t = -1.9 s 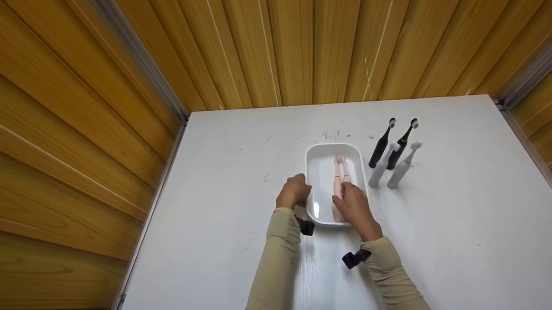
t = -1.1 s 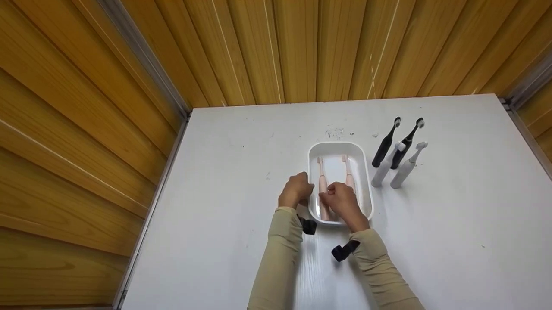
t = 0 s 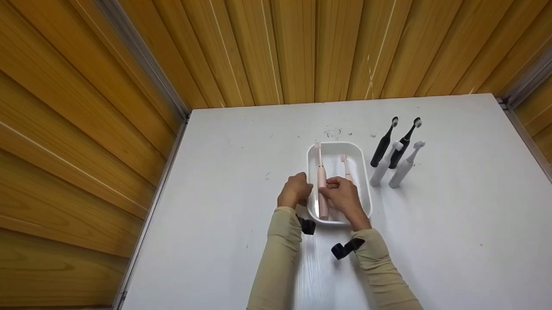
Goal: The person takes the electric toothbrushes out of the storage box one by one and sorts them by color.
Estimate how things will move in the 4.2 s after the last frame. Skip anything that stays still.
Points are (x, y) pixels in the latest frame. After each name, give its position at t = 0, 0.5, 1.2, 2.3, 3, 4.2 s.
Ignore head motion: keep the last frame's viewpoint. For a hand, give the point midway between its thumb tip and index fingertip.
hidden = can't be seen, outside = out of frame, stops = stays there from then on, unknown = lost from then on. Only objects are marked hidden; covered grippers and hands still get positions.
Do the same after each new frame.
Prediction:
pink electric toothbrush: (322, 182) (330, 177) (349, 172) (391, 173) (384, 182) (386, 191)
right hand: (328, 188) (336, 183) (355, 182) (395, 184) (388, 194) (389, 202)

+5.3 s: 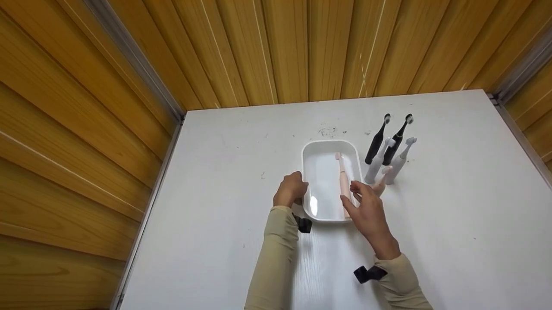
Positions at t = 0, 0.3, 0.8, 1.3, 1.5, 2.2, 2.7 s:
pink electric toothbrush: (344, 184) (344, 184) (341, 182) (334, 182) (332, 184) (327, 180) (325, 174)
right hand: (352, 193) (348, 189) (347, 192) (344, 191) (342, 191) (333, 183) (331, 177)

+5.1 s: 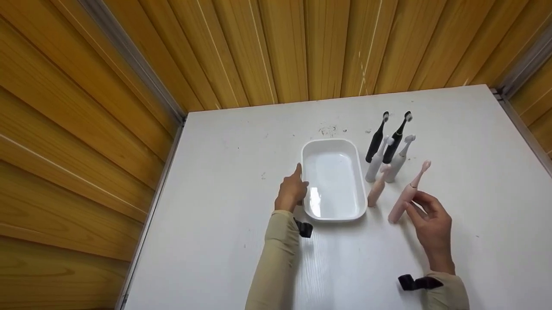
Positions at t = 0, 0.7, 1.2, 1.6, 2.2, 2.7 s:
pink electric toothbrush: (409, 193) (401, 185) stops
right hand: (413, 201) (406, 194) stops

